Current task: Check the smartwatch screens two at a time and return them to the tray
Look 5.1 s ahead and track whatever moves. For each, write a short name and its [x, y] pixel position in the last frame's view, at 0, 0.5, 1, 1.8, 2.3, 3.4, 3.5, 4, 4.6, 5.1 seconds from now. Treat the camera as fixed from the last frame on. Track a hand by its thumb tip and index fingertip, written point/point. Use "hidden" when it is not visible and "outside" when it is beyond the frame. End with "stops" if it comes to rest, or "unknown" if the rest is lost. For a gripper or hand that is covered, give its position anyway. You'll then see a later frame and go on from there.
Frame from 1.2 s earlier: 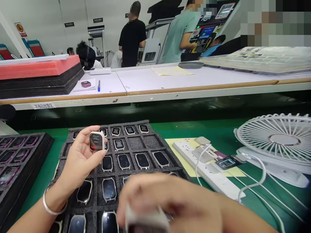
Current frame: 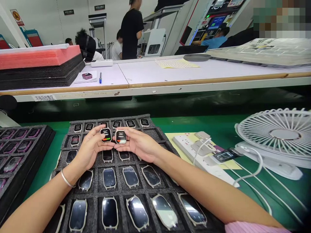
silver square smartwatch: [105, 135] [106, 135] [106, 134] [106, 134] [107, 135] [109, 136] [110, 137] [111, 137] [106, 110] [95, 54]
silver square smartwatch: [121, 137] [121, 136] [121, 136] [121, 135] [120, 135] [121, 135] [122, 136] [122, 136] [123, 111] [128, 49]
left hand: [106, 134]/[105, 125] [106, 133]/[106, 126] [106, 131]/[106, 125] [106, 132]/[106, 124] [114, 143]/[106, 125] [111, 142]/[109, 127] [111, 141]/[110, 129] [111, 140]/[111, 130] [107, 118]/[108, 101] [104, 68]/[94, 35]
right hand: [122, 129]/[116, 129] [122, 130]/[117, 129] [123, 128]/[117, 128] [127, 125]/[116, 133] [122, 128]/[116, 129] [122, 143]/[115, 126] [121, 141]/[116, 128] [121, 142]/[116, 129] [124, 103]/[118, 100] [135, 33]/[127, 29]

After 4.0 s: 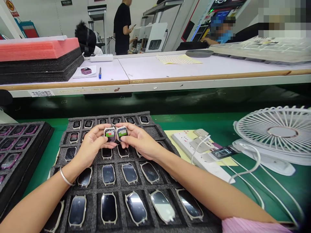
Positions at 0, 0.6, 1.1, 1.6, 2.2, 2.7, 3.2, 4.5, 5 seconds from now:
silver square smartwatch: [110, 134] [106, 106] [94, 44] [91, 43] [102, 123] [105, 126] [106, 128] [103, 127] [113, 126]
silver square smartwatch: [122, 133] [125, 107] [137, 19] hidden [124, 125] [122, 127] [123, 129] [119, 129] [132, 122]
left hand: [110, 137]/[110, 127] [106, 114]/[108, 96] [104, 59]/[93, 23] [112, 57]/[92, 16] [110, 129]/[105, 112] [110, 131]/[106, 117] [109, 131]/[107, 119] [103, 129]/[103, 117] [120, 135]/[114, 117]
right hand: [120, 139]/[116, 126] [125, 99]/[118, 96] [139, 20]/[129, 15] [138, 54]/[128, 14] [124, 129]/[117, 112] [123, 131]/[116, 116] [121, 132]/[117, 119] [118, 127]/[116, 121] [131, 126]/[126, 114]

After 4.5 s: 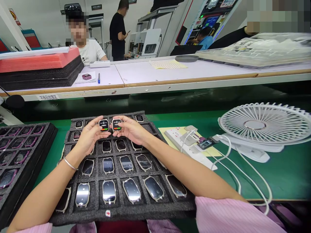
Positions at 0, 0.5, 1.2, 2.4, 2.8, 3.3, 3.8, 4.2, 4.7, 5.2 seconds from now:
silver square smartwatch: [104, 125] [112, 124] [131, 130] hidden hidden hidden hidden hidden hidden hidden
silver square smartwatch: [117, 124] [127, 118] [147, 128] stops
left hand: [104, 126]/[103, 117] [118, 130]/[113, 116] [132, 133]/[128, 122] [112, 129]/[109, 125] [110, 131]/[109, 126] stops
right hand: [116, 124]/[114, 119] [127, 123]/[123, 113] [146, 132]/[139, 123] [116, 127]/[113, 125] [116, 133]/[111, 128] [118, 132]/[109, 126] stops

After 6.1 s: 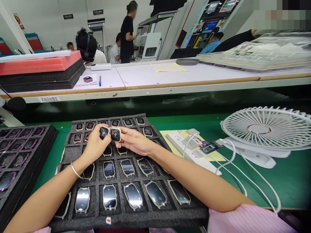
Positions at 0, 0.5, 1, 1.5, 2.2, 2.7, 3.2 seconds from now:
silver square smartwatch: [104, 131] [104, 132] [108, 133] [109, 135] [110, 135] stops
silver square smartwatch: [116, 135] [116, 134] [120, 132] [121, 133] stops
right hand: [120, 136]/[111, 129] [120, 134]/[112, 129] [121, 128]/[117, 126] [121, 137]/[118, 128] [121, 138]/[118, 128] [120, 137]/[119, 128] [120, 134]/[119, 129]

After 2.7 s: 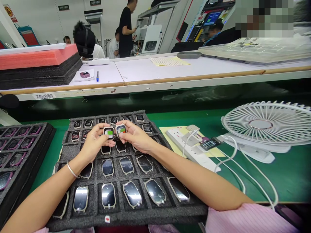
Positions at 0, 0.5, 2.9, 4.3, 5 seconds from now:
silver square smartwatch: [109, 133] [110, 134] [97, 129] [105, 131] [105, 131]
silver square smartwatch: [121, 130] [121, 131] [126, 187] [119, 130] [119, 129]
left hand: [110, 135]/[108, 127] [109, 135]/[109, 128] [107, 138]/[100, 116] [106, 128]/[105, 124] [107, 134]/[105, 123]
right hand: [118, 135]/[117, 125] [118, 132]/[117, 126] [136, 211]/[111, 187] [122, 124]/[115, 124] [123, 123]/[116, 123]

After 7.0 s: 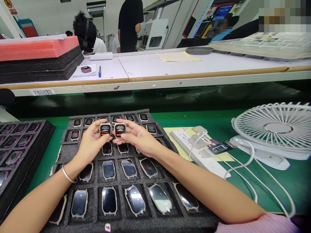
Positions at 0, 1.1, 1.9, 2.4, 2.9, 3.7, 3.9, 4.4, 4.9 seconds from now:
silver square smartwatch: [105, 130] [110, 132] [108, 129] [107, 129] [106, 129] [100, 86] [99, 78] [90, 20] [86, 16]
silver square smartwatch: [120, 130] [122, 131] [122, 126] [122, 127] [121, 128] [120, 84] [121, 76] [119, 20] [120, 16]
left hand: [112, 135]/[106, 121] [111, 136]/[110, 124] [102, 123]/[107, 119] [110, 132]/[106, 119] [111, 137]/[107, 121] [101, 94]/[100, 70] [99, 82]/[99, 58] [93, 33]/outside [104, 24]/outside
right hand: [120, 135]/[115, 121] [120, 136]/[116, 122] [124, 131]/[120, 119] [124, 135]/[119, 120] [122, 137]/[118, 121] [126, 72]/[116, 72] [127, 59]/[116, 60] outside outside

